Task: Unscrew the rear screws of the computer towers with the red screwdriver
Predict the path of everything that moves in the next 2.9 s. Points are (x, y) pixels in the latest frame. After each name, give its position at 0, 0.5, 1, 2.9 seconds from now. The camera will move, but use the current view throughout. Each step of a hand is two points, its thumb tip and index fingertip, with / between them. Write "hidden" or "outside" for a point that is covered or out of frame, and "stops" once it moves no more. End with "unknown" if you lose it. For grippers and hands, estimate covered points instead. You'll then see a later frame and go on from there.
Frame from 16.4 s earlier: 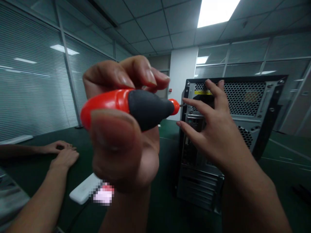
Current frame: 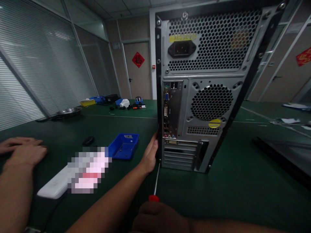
red and black screwdriver: hidden hidden (153, 190) (206, 206)
left hand: (156, 139)/(162, 131) (156, 139)/(162, 132) (154, 139)/(163, 134) (170, 149)/(164, 133)

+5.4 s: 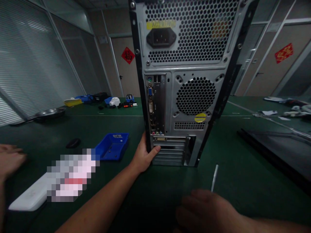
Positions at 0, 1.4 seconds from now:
black computer tower with yellow stickers: (185, 91) (174, 100)
left hand: (158, 145)/(152, 130) (168, 141)/(154, 127)

